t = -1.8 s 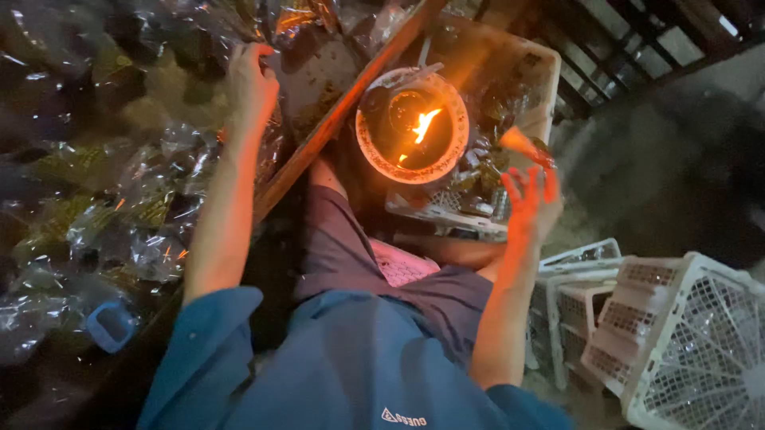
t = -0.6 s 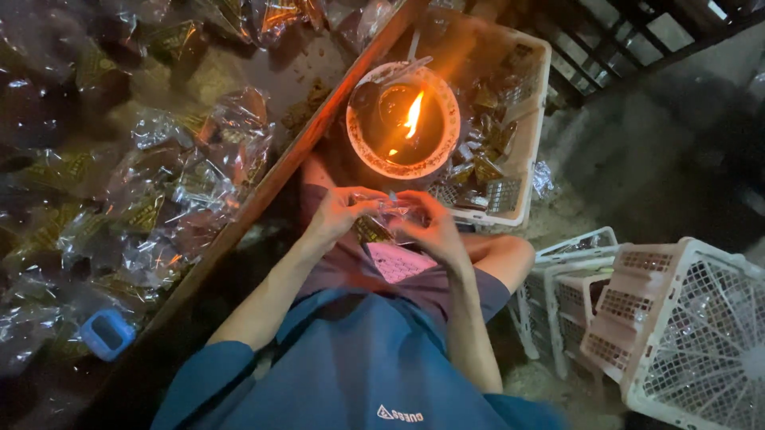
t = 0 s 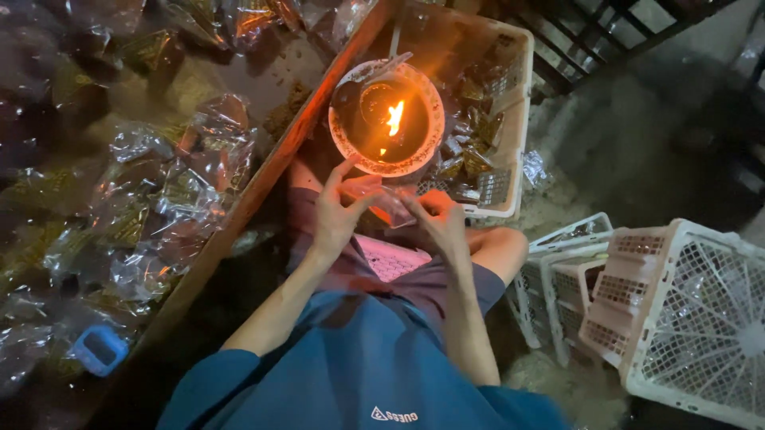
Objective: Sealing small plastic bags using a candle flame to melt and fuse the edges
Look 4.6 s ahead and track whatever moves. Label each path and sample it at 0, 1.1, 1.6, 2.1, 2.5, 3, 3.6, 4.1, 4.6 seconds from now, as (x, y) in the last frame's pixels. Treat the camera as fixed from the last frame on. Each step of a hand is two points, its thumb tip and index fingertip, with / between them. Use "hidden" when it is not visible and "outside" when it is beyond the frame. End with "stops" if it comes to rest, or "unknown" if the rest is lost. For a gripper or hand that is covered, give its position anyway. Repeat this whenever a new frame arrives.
small clear plastic packet with yellow label: (382, 203) (379, 218) (384, 246) (383, 260) (395, 222) (391, 185) (387, 206) hidden hidden
small clear plastic packet with yellow label: (222, 122) (222, 122) (222, 122) (222, 122) (222, 122) (222, 122) (222, 122) (222, 122) (291, 141)
left hand: (387, 195)/(361, 156) (376, 197)/(378, 175) (385, 215)/(386, 238) (396, 255)/(397, 253) (389, 216)/(389, 206) (367, 207)/(391, 222) (383, 192)/(382, 181) (230, 113)/(236, 80) (312, 145)/(277, 121)
right hand: (405, 202)/(414, 217) (384, 230)/(388, 232) (392, 221)/(387, 228) (418, 244)/(408, 222) (418, 205)/(420, 214) (390, 155)/(390, 177) (388, 184)/(393, 163) (476, 189)/(474, 169) (381, 220)/(383, 200)

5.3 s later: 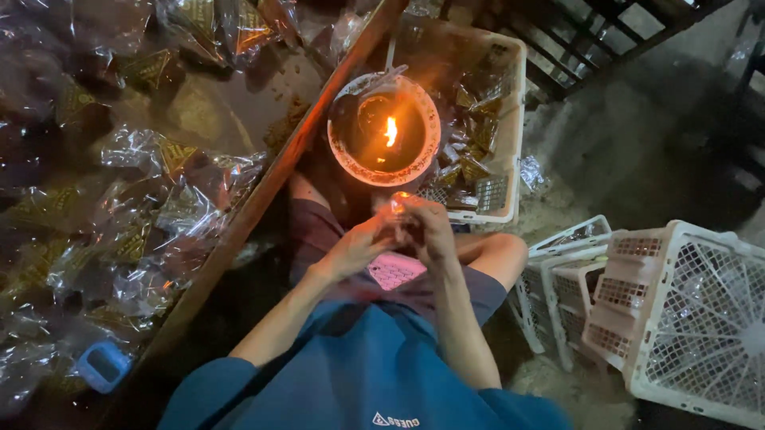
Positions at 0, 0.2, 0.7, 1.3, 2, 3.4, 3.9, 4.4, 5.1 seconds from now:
small clear plastic packet with yellow label: (394, 225) (395, 214) (394, 230) (388, 248) (381, 228) (387, 205) hidden hidden hidden
heap of clear plastic packets: (119, 239) (119, 239) (119, 239) (119, 239) (119, 239) (119, 239) (119, 239) (109, 243) (161, 146)
left hand: (406, 245)/(407, 224) (387, 223)/(399, 219) (390, 231)/(397, 232) (382, 253)/(384, 253) (384, 227)/(383, 224) (379, 194)/(378, 189) unknown
right hand: (408, 201)/(409, 216) (430, 190)/(445, 167) (410, 206)/(408, 201) (421, 210)/(422, 179) (403, 224)/(397, 212) (387, 188)/(388, 188) (479, 210)/(482, 203) (500, 247)/(501, 248) (504, 241)/(499, 246)

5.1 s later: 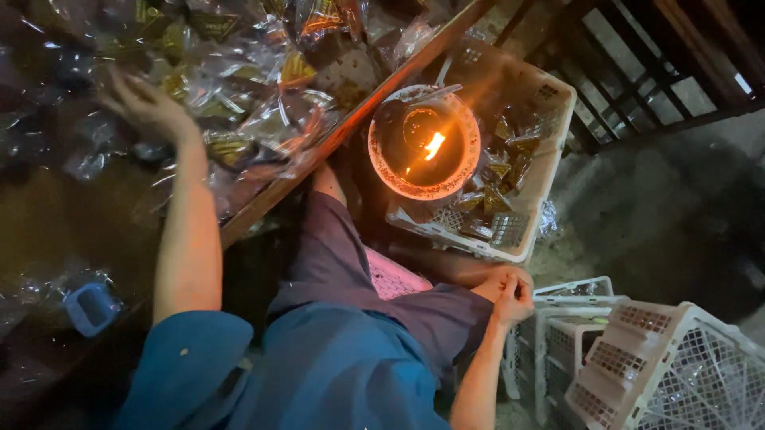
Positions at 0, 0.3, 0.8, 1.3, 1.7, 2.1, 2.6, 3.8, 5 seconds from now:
small clear plastic packet with yellow label: hidden (167, 60) (376, 205) (407, 228) (399, 230) (399, 238) (396, 248) (410, 233) (423, 196)
left hand: (139, 79)/(109, 61) (184, 62)/(135, 54) (368, 219)/(355, 170) (377, 207)/(396, 205) (391, 201)/(399, 180) (411, 221)/(400, 209) (404, 228)/(389, 255) (408, 238)/(410, 232) (399, 202)/(417, 230)
right hand: (515, 276)/(508, 279) (514, 276)/(508, 276) (410, 225)/(419, 208) (455, 210)/(451, 208) (398, 222)/(404, 215) (421, 227)/(419, 223) (432, 216)/(424, 217) (459, 216)/(458, 207) (432, 163)/(430, 166)

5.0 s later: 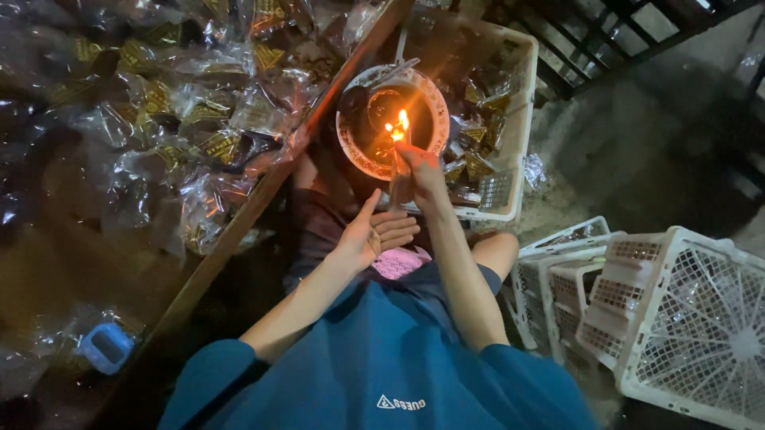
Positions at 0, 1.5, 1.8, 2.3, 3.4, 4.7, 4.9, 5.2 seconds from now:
small clear plastic packet with yellow label: hidden (239, 45) (249, 88) (373, 213) (388, 219) (387, 187) (386, 195) (418, 188)
left hand: (376, 190)/(401, 213) (253, 60)/(239, 41) (242, 80)/(251, 86) (371, 218)/(378, 211) (372, 224)/(377, 220) (366, 192)/(378, 200) (371, 186)/(377, 186) (368, 164)/(365, 153)
right hand: (400, 144)/(400, 148) (417, 217)/(411, 204) (396, 227)/(396, 211) (383, 206)/(380, 204) (432, 214)/(428, 213) (375, 162)/(376, 167) (384, 184)/(391, 161) (434, 176)/(436, 184)

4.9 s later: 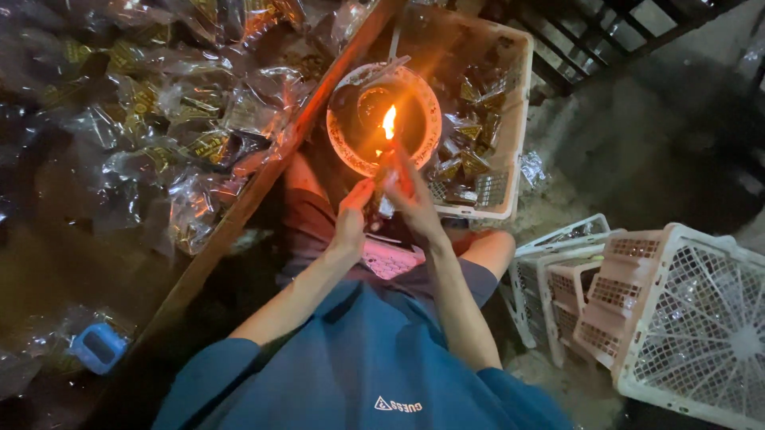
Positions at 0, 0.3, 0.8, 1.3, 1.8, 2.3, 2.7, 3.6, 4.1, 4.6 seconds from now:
small clear plastic packet with yellow label: (386, 191) (418, 184) hidden hidden hidden hidden hidden hidden hidden hidden
small clear plastic packet with yellow label: (251, 110) (251, 110) (270, 103) (376, 208) (391, 227) (391, 203) (376, 250) (389, 186) (386, 195) (476, 87)
left hand: (371, 181)/(377, 181) (368, 159)/(366, 148) (267, 117)/(270, 80) (369, 187)/(362, 192) (393, 248)/(391, 203) (389, 220)/(392, 211) (378, 246)/(377, 248) (370, 187)/(390, 205) (371, 174)/(381, 175) (281, 83)/(283, 57)
right hand: (384, 179)/(391, 157) (434, 172)/(436, 180) (433, 199)/(430, 184) (386, 200)/(391, 200) (404, 225)/(419, 239) (411, 206)/(411, 193) (407, 242)/(399, 229) (397, 152)/(395, 161) (386, 181)/(393, 159) (480, 164)/(486, 143)

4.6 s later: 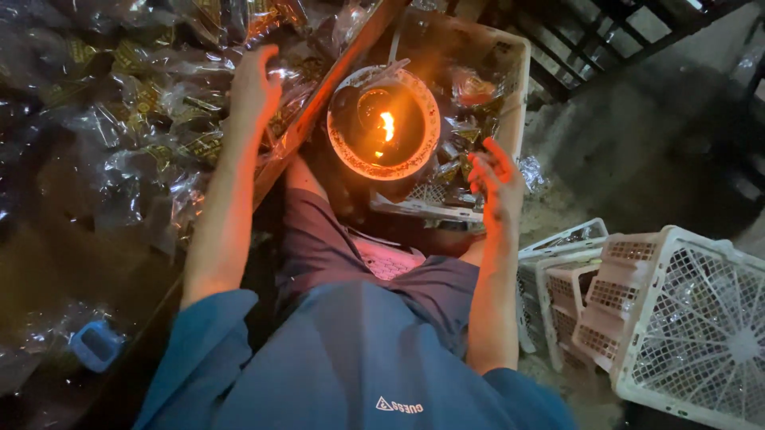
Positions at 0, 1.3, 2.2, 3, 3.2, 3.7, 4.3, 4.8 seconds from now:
small clear plastic packet with yellow label: (277, 79) (383, 228) (385, 179) (458, 149) (468, 74) hidden hidden hidden
small clear plastic packet with yellow label: hidden (280, 118) (280, 118) (280, 118) (281, 106) (272, 108) (366, 181) (369, 256)
left hand: (280, 83)/(282, 58) (373, 228)/(380, 229) (363, 185)/(387, 204) (330, 132)/(331, 124) (288, 116)/(276, 92) (290, 128)/(274, 97) (373, 200)/(358, 146) (374, 253)/(364, 249)
right hand: (477, 163)/(484, 143) (413, 205)/(410, 197) (388, 151)/(383, 157) (446, 154)/(448, 154) (460, 153)/(459, 146) (403, 186)/(400, 180) (387, 179)/(397, 185) (396, 245)/(382, 242)

